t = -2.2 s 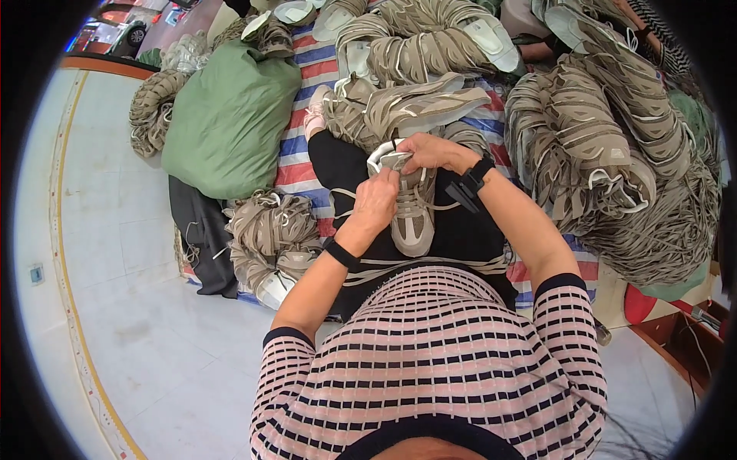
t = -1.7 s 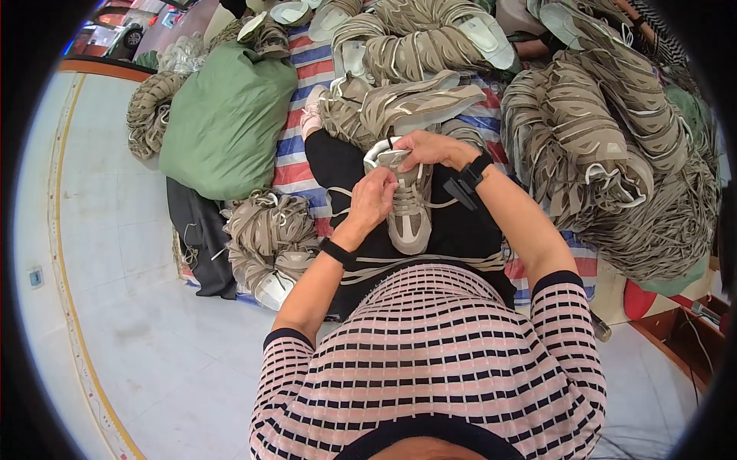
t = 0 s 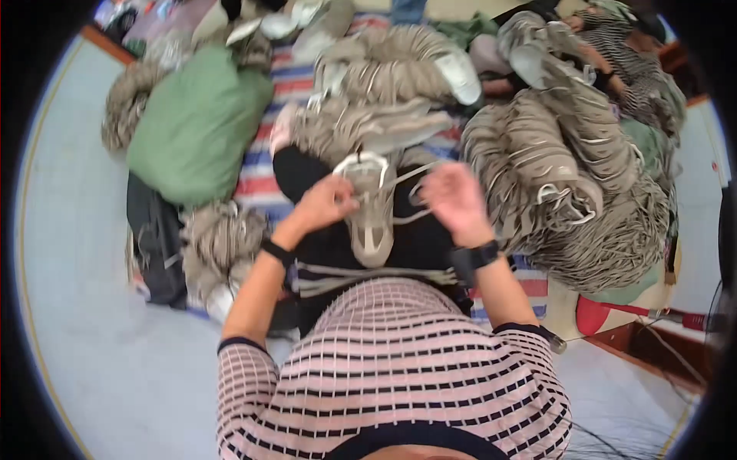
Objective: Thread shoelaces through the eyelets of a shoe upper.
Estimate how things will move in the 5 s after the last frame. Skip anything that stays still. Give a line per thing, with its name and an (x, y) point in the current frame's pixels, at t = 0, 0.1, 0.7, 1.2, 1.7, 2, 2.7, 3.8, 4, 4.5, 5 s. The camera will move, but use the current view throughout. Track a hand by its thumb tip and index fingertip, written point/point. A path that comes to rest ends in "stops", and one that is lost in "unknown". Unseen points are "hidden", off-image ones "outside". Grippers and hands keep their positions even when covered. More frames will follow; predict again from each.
beige shoe upper with white collar: (370, 208) (369, 215) (368, 220) (369, 223) (382, 213) (366, 226) (362, 220) (360, 220) (366, 218) (357, 218) (365, 223)
flat beige shoelace: (389, 187) (389, 194) (378, 216) (371, 219) (381, 212) (367, 223) (374, 219) (365, 224) (371, 222) (365, 226) (366, 220)
left hand: (353, 206)/(343, 204) (349, 213)/(338, 208) (354, 212)/(355, 205) (359, 212)/(357, 206) (374, 203)/(375, 194) (360, 211)/(356, 206) (356, 213)/(357, 202) (360, 268)/(356, 264) (365, 268)/(363, 264) (353, 271)/(372, 258) (344, 204)/(346, 195)
right hand: (449, 169)/(448, 174) (492, 179)/(492, 187) (423, 201)/(424, 191) (376, 208)/(378, 206) (394, 206)/(391, 200) (371, 209)/(376, 210) (387, 208)/(389, 215) (380, 204)/(375, 203) (381, 201)/(381, 201) (369, 207)/(368, 201) (370, 207)/(369, 206)

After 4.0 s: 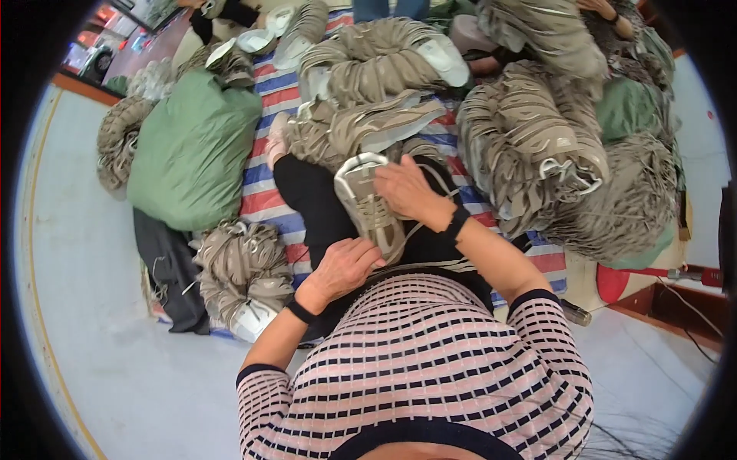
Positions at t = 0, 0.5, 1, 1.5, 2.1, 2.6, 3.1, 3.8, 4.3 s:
flat beige shoelace: (378, 213) (373, 217) (372, 211) (371, 209) (326, 217) (364, 218) (364, 214) (378, 217) (376, 221)
left hand: (378, 261)/(375, 257) (366, 265)/(384, 249) (348, 198)/(349, 189) (354, 205)/(358, 196) (179, 305)/(177, 307) (220, 294)/(216, 297) (254, 233)/(254, 226) (372, 221)/(373, 197) (364, 239)/(370, 232)
right hand: (385, 190)/(385, 190) (374, 198)/(371, 192) (375, 197)/(373, 196) (376, 200)/(371, 193) (366, 228)/(362, 226) (464, 278)/(455, 277) (505, 272)/(513, 273) (376, 188)/(373, 186) (395, 197)/(392, 197)

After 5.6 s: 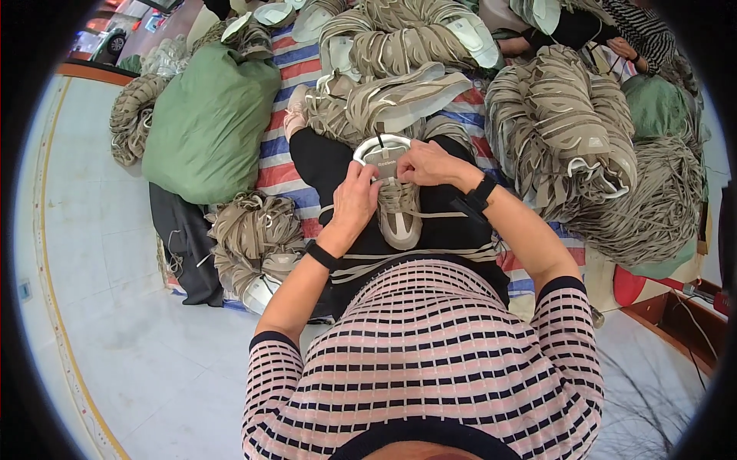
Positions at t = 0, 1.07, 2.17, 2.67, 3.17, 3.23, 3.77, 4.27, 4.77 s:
beige shoe upper with white collar: (394, 194) (394, 192) (411, 184) (407, 187) (406, 193) (414, 183) (403, 184) (398, 191) (392, 189)
flat beige shoelace: (395, 193) (380, 183) (371, 191) (395, 183) (408, 186) (417, 177) (397, 183) (395, 196) (388, 188)
left hand: (378, 185)/(376, 175) (341, 187)/(344, 176) (240, 247)/(238, 242) (236, 269)/(236, 263) (371, 187)/(370, 189) (374, 187)/(374, 189) (373, 177)/(372, 181) (376, 186)/(374, 193) (370, 203)/(364, 193)
right hand: (405, 177)/(407, 178) (406, 176)/(404, 176) (417, 176)/(414, 179) (563, 178)/(558, 173) (563, 215)/(558, 209) (569, 221)/(563, 214) (410, 164)/(399, 163) (383, 179)/(376, 176) (383, 162)/(386, 167)

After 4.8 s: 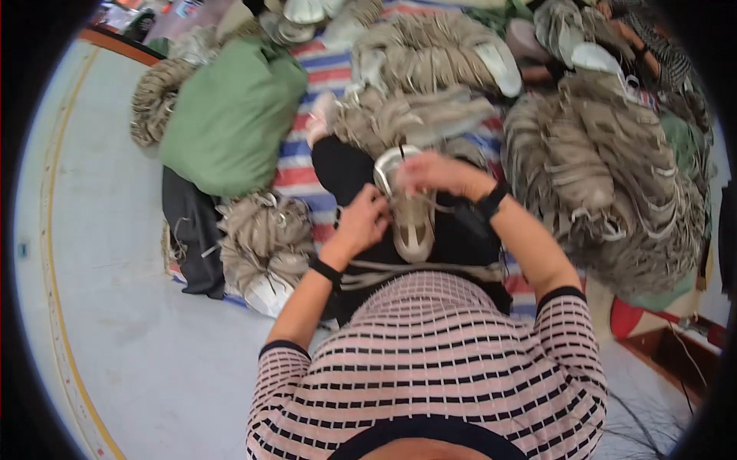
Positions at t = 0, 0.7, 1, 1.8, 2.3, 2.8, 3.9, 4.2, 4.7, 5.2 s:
flat beige shoelace: (410, 205) (470, 178) (452, 188) (414, 208) (411, 210) (411, 211) (428, 208) (425, 214) (419, 212) (415, 206)
left hand: (390, 216)/(386, 207) (396, 207)/(394, 198) (411, 197)/(412, 186) (387, 163)/(387, 159) (380, 197)/(383, 190) (399, 205)/(396, 201) (401, 193)/(400, 187) (411, 180)/(412, 177) (415, 192)/(416, 187) (411, 189)/(416, 180)
right hand: (409, 179)/(411, 184) (642, 134)/(638, 130) (558, 130)/(547, 131) (436, 227)/(442, 226) (422, 196)/(427, 194) (426, 197)/(422, 199) (477, 168)/(478, 176) (468, 181)/(465, 190) (435, 201)/(438, 207) (426, 192)/(426, 204)

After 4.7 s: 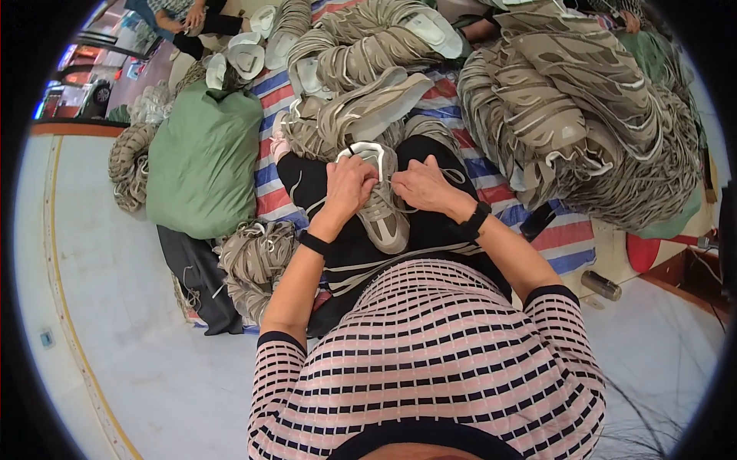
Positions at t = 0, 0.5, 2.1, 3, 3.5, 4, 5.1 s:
flat beige shoelace: (385, 200) (379, 195) (332, 182) (341, 180) (355, 185) (381, 197) (364, 187)
left hand: (374, 182)/(374, 176) (370, 180)/(372, 170) (190, 173)/(196, 182) (182, 151)/(187, 150) (290, 148)/(284, 139) (379, 183)/(381, 175) (320, 166)/(316, 164)
right hand: (396, 185)/(403, 189) (386, 178)/(390, 190) (388, 199)/(390, 196) (399, 180)/(390, 177) (397, 188)/(394, 184) (402, 181)/(402, 169) (392, 190)/(390, 185)

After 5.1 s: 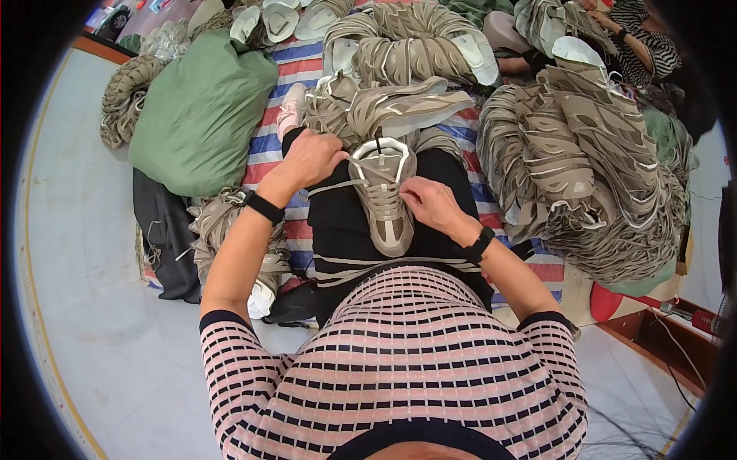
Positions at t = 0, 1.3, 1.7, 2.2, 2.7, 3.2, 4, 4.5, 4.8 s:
flat beige shoelace: (379, 184) (396, 192) (388, 190) (405, 196) (388, 185) (387, 194) (391, 194) (423, 159) (391, 189)
left hand: (340, 151)/(335, 147) (236, 230)/(235, 223) (247, 213)/(246, 213) (359, 182)/(359, 185) (361, 186)/(359, 190) (361, 187)/(360, 187) (367, 205)/(359, 184) (365, 191)/(362, 183) (362, 183)/(361, 177)
right hand: (405, 195)/(404, 189) (569, 204)/(565, 195) (569, 207)/(565, 202) (588, 199)/(577, 195) (426, 128)/(419, 129) (378, 171)/(373, 167) (379, 177)/(377, 175) (535, 90)/(524, 92) (424, 152)/(421, 160)

